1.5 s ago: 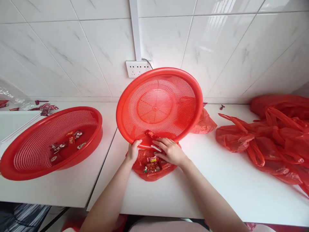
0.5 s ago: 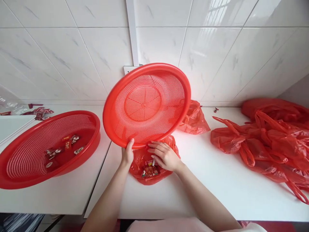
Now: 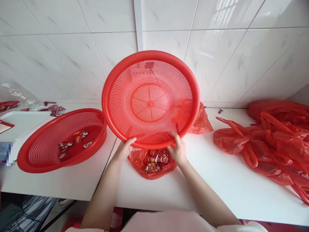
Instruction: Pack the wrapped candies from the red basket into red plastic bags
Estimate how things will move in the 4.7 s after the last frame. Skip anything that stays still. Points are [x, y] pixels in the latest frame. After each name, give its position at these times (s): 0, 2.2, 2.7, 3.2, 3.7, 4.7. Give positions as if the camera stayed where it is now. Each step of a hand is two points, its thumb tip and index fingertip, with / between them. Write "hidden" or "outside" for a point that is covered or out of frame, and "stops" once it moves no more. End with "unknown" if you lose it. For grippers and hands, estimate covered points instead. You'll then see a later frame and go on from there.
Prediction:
red plastic mesh basket: [151, 101] [71, 134] stops
red plastic bag: [153, 162] [153, 162] [155, 157] [157, 153] [156, 162] [159, 165]
right hand: [167, 142]/[169, 134] [119, 155]/[114, 152] [177, 142]/[177, 133] [202, 122]/[207, 109] [168, 144]/[159, 139] [164, 141]/[151, 134]

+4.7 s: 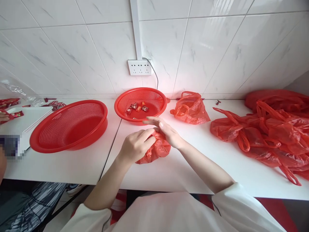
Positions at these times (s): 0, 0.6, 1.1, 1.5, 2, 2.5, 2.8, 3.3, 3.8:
red plastic bag: [155, 148] [159, 150] [160, 152] [160, 152] [158, 149] [167, 145] [174, 141] outside [300, 130]
left hand: [148, 138]/[153, 144] [153, 137]/[156, 132] [151, 139]/[156, 137] [152, 140]/[160, 133] [135, 140]/[142, 132] [145, 133]/[148, 132] [143, 136]/[145, 137] stops
right hand: [159, 126]/[148, 121] [163, 133]/[163, 123] [166, 124]/[163, 127] [163, 130]/[162, 132] [203, 112]/[193, 123] [167, 144]/[172, 127] [186, 140]/[179, 133] outside [250, 103]/[252, 100]

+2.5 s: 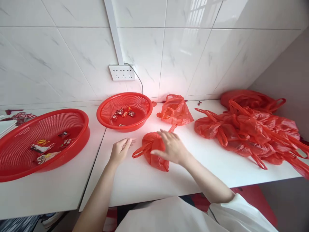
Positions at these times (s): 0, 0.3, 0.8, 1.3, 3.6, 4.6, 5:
red plastic bag: [154, 151] [162, 146] [280, 109] [262, 124] hidden hidden hidden
red plastic bag: [175, 111] [175, 111] [175, 111] [175, 111] [140, 142] [151, 143] [150, 141]
left hand: [131, 141]/[135, 139] [131, 144]/[133, 144] [131, 144]/[132, 146] [131, 145]/[133, 146] [116, 139]/[134, 132] [157, 151]/[159, 150] [142, 152]/[140, 135]
right hand: [155, 150]/[158, 133] [173, 143]/[167, 137] [273, 106]/[293, 98] [224, 103]/[225, 100] [153, 150]/[147, 148] [154, 157]/[142, 155] [178, 136]/[168, 135]

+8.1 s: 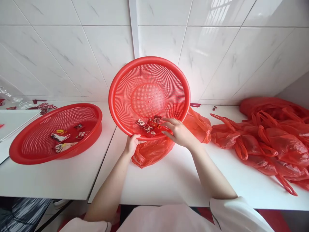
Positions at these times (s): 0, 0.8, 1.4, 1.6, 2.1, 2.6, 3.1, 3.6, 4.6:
red plastic mesh basket: [149, 99] [148, 97] [156, 97] [154, 97] [154, 98] [147, 95] [162, 100] [154, 98] [159, 98]
bunch of wrapped candies: [150, 124] [145, 122] [152, 123] [150, 123] [151, 123] [149, 122] [157, 126] [154, 154] [154, 154]
left hand: [140, 135]/[141, 130] [138, 134]/[139, 129] [145, 137]/[147, 131] [143, 136]/[145, 131] [143, 136]/[144, 131] [140, 135]/[142, 129] [146, 138]/[148, 132] [144, 136]/[145, 130] [145, 137]/[147, 133]
right hand: [164, 131]/[160, 126] [159, 135]/[154, 126] [152, 143]/[148, 127] [156, 137]/[149, 133] [155, 135]/[151, 132] [155, 136]/[150, 129] [151, 141]/[151, 126] [155, 134]/[153, 123] [158, 130]/[155, 123]

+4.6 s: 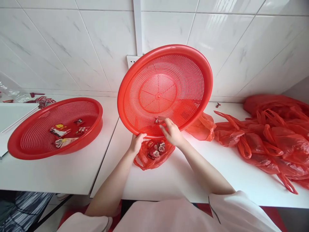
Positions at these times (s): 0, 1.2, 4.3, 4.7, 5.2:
red plastic mesh basket: [164, 92] [157, 90] [54, 137] stops
red plastic bag: [153, 154] [153, 154] [153, 154] [153, 154] [156, 144]
right hand: [161, 126]/[157, 119] [160, 138]/[154, 125] [108, 150]/[102, 140] [168, 122]/[168, 116] [195, 103]/[194, 98]

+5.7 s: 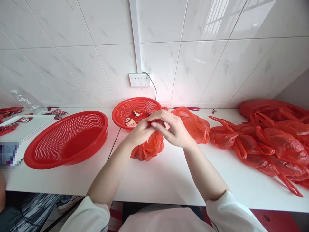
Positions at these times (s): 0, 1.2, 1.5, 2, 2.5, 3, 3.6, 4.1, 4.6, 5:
red plastic bag: [149, 146] [158, 146] [157, 147] [159, 143] [157, 143] [200, 156] [229, 130] [221, 130] stops
red plastic bag: [194, 125] [194, 125] [194, 125] [194, 125] [194, 125] [194, 125] [194, 125] [187, 119] [163, 147] [164, 151]
left hand: [161, 125]/[159, 125] [151, 136]/[159, 138] [152, 136]/[157, 132] [136, 137]/[138, 141] [130, 137]/[140, 142] [134, 142]/[137, 141] [135, 141]/[137, 142] [137, 143]/[139, 142] [162, 158]/[169, 162] [157, 154]/[153, 152]
right hand: [157, 122]/[150, 121] [161, 132]/[155, 127] [160, 133]/[157, 132] [185, 128]/[184, 127] [158, 145]/[157, 134] [200, 139]/[198, 140] [236, 124]/[238, 126] [178, 131]/[179, 124] [169, 163]/[169, 167] unknown

